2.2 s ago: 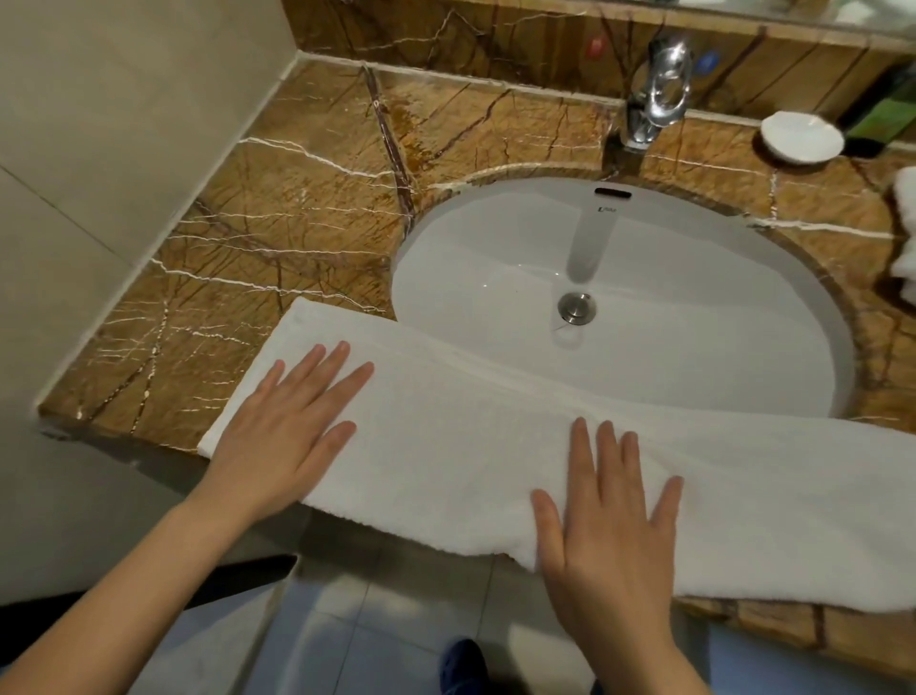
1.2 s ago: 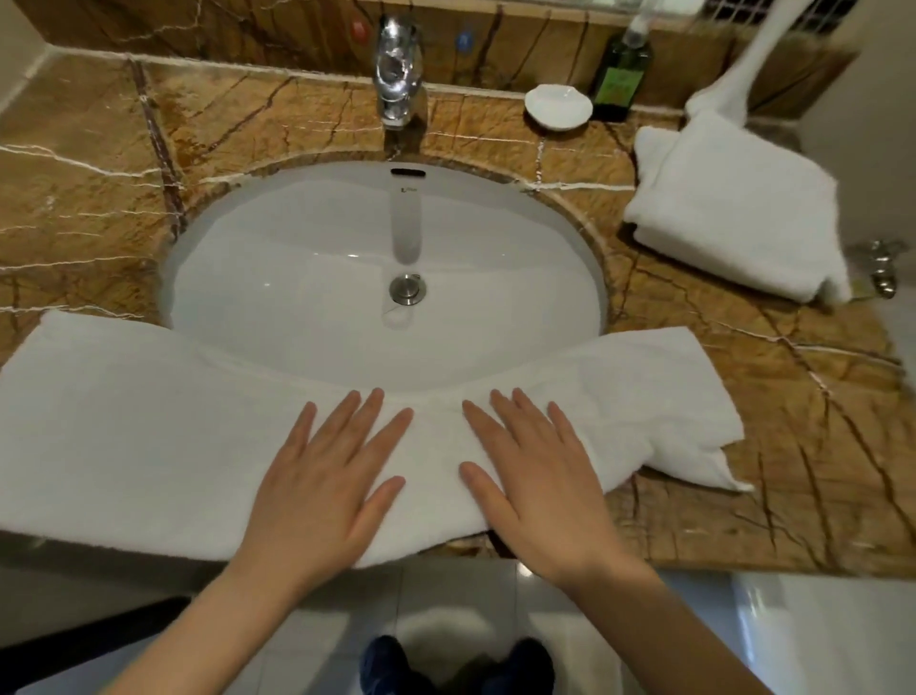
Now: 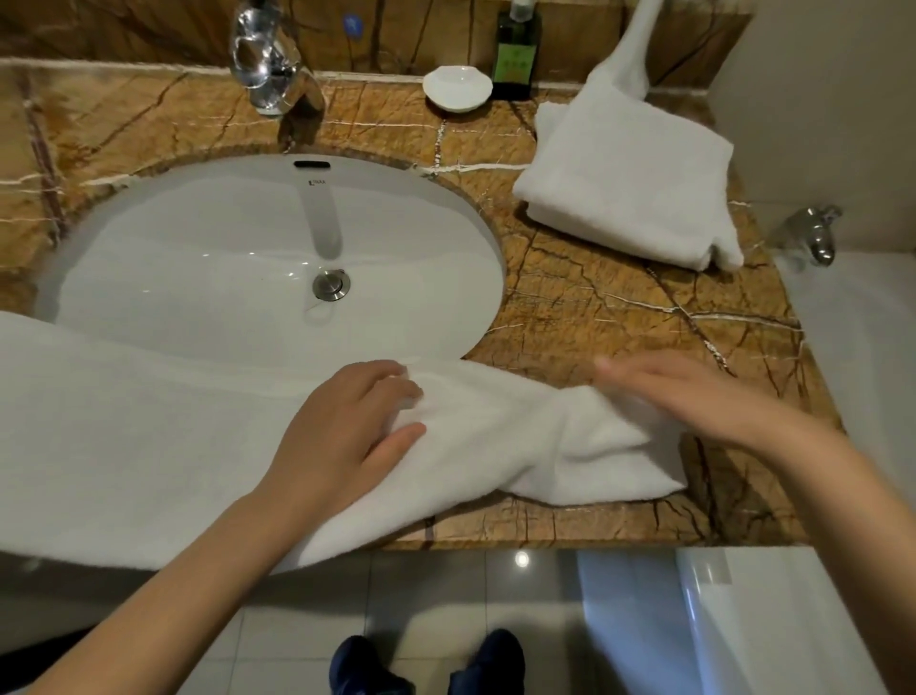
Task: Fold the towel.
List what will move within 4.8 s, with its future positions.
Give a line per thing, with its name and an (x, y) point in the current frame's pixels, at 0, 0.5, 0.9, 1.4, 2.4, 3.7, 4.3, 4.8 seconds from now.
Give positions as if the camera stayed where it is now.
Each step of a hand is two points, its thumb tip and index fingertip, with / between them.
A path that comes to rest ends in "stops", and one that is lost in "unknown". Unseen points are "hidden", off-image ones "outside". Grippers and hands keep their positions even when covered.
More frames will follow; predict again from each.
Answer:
long white hand towel: (265, 461) (271, 462) (273, 467) (287, 468) (293, 459) (369, 468) (360, 472) (350, 473)
left hand: (417, 422)/(413, 400) (430, 468)/(446, 418) (427, 456)/(430, 421) (419, 438)/(415, 430) (440, 538)/(442, 443) (235, 411)/(254, 391) (329, 446)/(322, 401) (430, 417)/(432, 382)
right hand: (591, 368)/(570, 382) (600, 371)/(617, 376) (563, 375)/(566, 372) (597, 500)/(602, 480) (598, 474)/(584, 448) (558, 474)/(559, 398) (463, 477)/(475, 401) (576, 399)/(558, 366)

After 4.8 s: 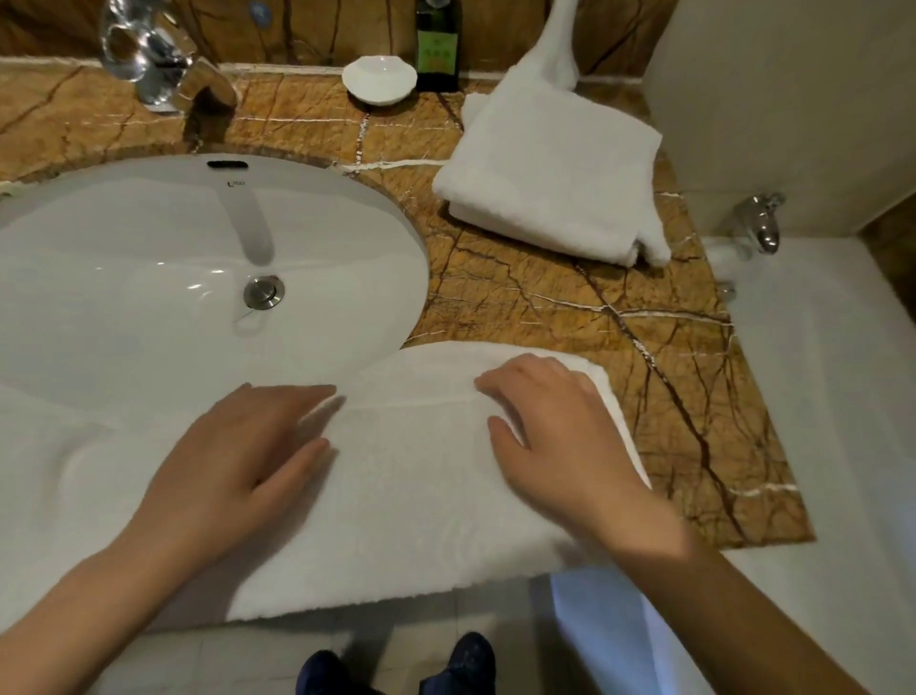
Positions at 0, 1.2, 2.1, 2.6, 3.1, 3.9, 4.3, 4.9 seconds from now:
long white hand towel: (250, 504) (258, 501) (261, 494) (264, 489) (268, 494) (292, 501) (292, 502) (265, 496)
left hand: (325, 441)/(339, 400) (387, 432)/(401, 398) (395, 390)/(380, 384) (394, 365)/(372, 367) (516, 384)/(574, 362) (564, 398)/(590, 370) (503, 406)/(522, 368) (513, 445)/(521, 380)
right hand: (491, 411)/(475, 375) (549, 366)/(548, 324) (548, 379)/(571, 380) (570, 347)/(599, 361) (599, 375)/(611, 376) (645, 516)/(694, 557) (631, 431)/(642, 400) (534, 415)/(544, 350)

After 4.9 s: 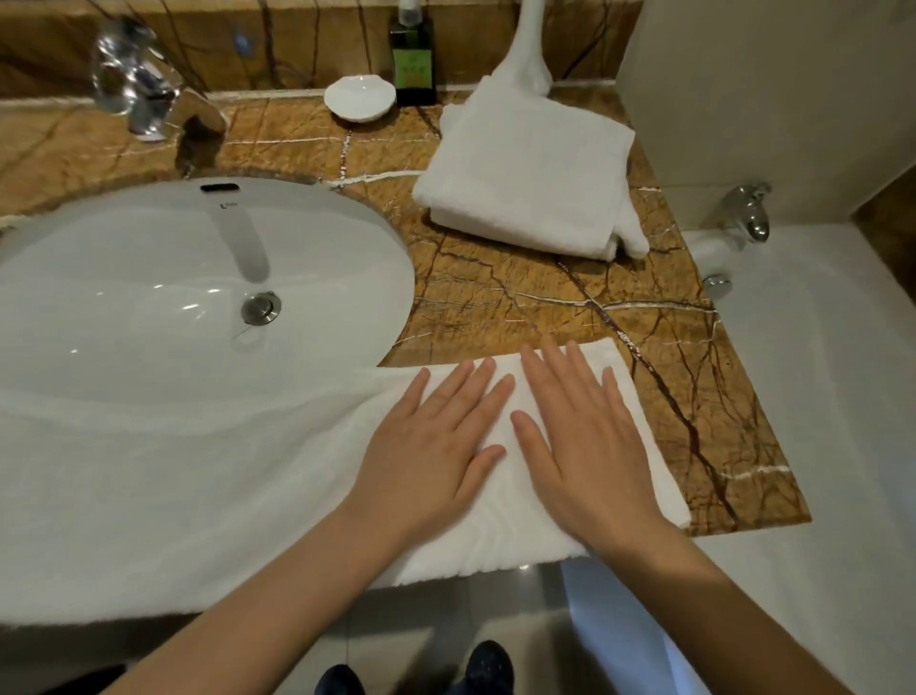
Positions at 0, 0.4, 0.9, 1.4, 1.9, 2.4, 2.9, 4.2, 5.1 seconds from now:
long white hand towel: (258, 499) (320, 484) (323, 483) (320, 449) (324, 437) (372, 441) (326, 452) (260, 508) (289, 491)
left hand: (499, 439)/(506, 376) (459, 432)/(469, 373) (348, 404)/(334, 403) (335, 338)/(313, 364) (300, 338)/(298, 350) (184, 431)/(173, 422) (49, 404)/(49, 347) outside (117, 414)/(102, 426)
right hand: (518, 408)/(526, 346) (584, 401)/(585, 340) (427, 372)/(423, 367) (423, 344)/(442, 345) (430, 339)/(440, 326) (370, 430)/(373, 382) (356, 436)/(341, 380) (371, 425)/(372, 386) (390, 389)/(392, 386)

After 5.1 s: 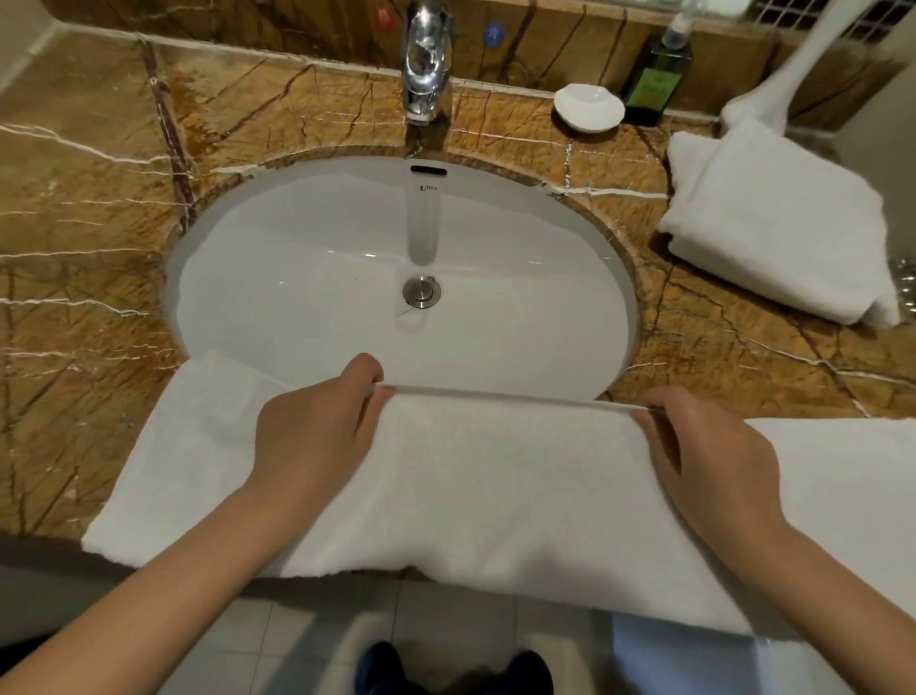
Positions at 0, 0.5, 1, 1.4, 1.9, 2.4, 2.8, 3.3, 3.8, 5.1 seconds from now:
long white hand towel: (551, 499) (549, 499) (542, 514) (522, 519) (524, 517) (522, 509) (516, 503) (505, 503) (498, 500) (471, 525)
left hand: (384, 387)/(368, 395) (380, 396)/(369, 410) (356, 469)/(336, 452) (333, 444)/(312, 443) (323, 423)/(300, 417) (318, 396)/(279, 395) (287, 382)/(233, 386) (276, 372)/(213, 382) (401, 506)/(402, 437) (263, 468)/(265, 402)
right hand: (644, 416)/(642, 412) (552, 432)/(542, 410) (384, 440)/(408, 433) (400, 445)/(414, 433) (439, 415)/(463, 425) (446, 412)/(484, 415) (515, 395)/(533, 402) (458, 516)/(458, 440) (578, 474)/(592, 404) (249, 368)/(249, 362)

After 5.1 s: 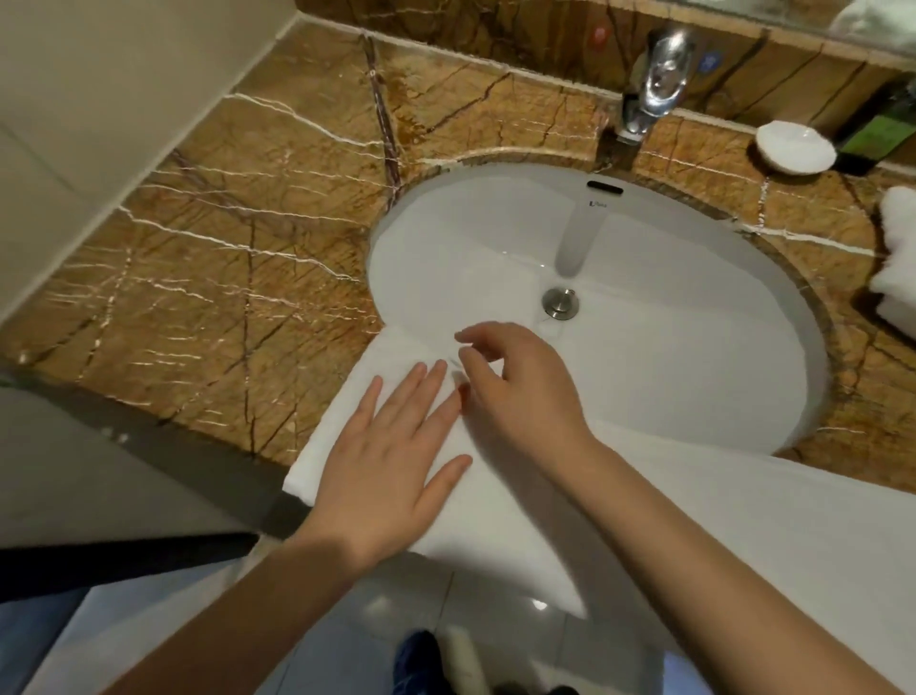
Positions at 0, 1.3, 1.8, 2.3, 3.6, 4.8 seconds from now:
long white hand towel: (673, 552) (607, 533) (598, 531) (619, 539) (647, 541) (635, 534)
left hand: (462, 445)/(458, 383) (314, 470)/(297, 467) (262, 437)/(239, 454) (344, 368)/(357, 352) (403, 367)/(403, 325) (517, 439)/(513, 377)
right hand: (463, 350)/(453, 343) (400, 326)/(414, 346) (340, 299)/(364, 314) (472, 383)/(489, 391) (633, 527)/(647, 455) (748, 542)/(768, 471)

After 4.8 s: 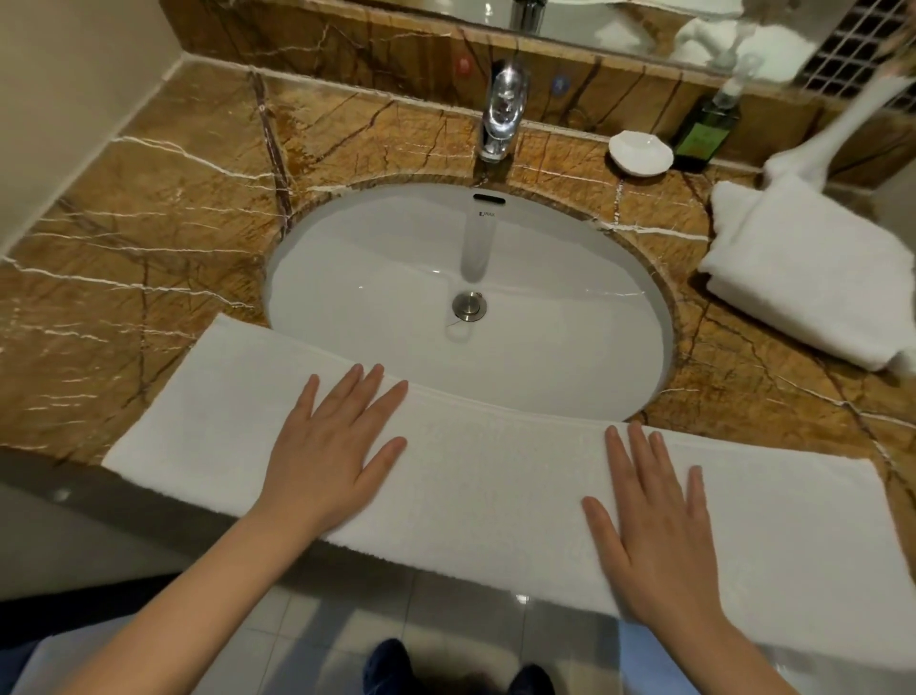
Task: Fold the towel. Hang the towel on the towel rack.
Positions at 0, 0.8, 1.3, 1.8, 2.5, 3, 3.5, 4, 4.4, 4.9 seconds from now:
long white hand towel: (512, 502) (520, 502) (532, 497) (503, 492) (488, 493) (477, 488) (481, 486) (495, 477) (449, 458) (382, 428)
left hand: (397, 433)/(399, 379) (387, 529)/(389, 549) (431, 552)/(428, 555) (359, 528)/(376, 538) (263, 484)/(265, 515) (190, 455)/(192, 477) (294, 494)/(305, 515) (489, 546)/(471, 551) (372, 548)/(352, 547) outside
right hand: (595, 493)/(616, 432) (444, 397)/(456, 403) (465, 408)/(496, 376) (430, 393)/(454, 391) (354, 383)/(383, 372) (323, 368)/(350, 376) (382, 410)/(404, 414) (505, 422)/(515, 384) (451, 376)/(447, 373) (306, 158)/(317, 184)

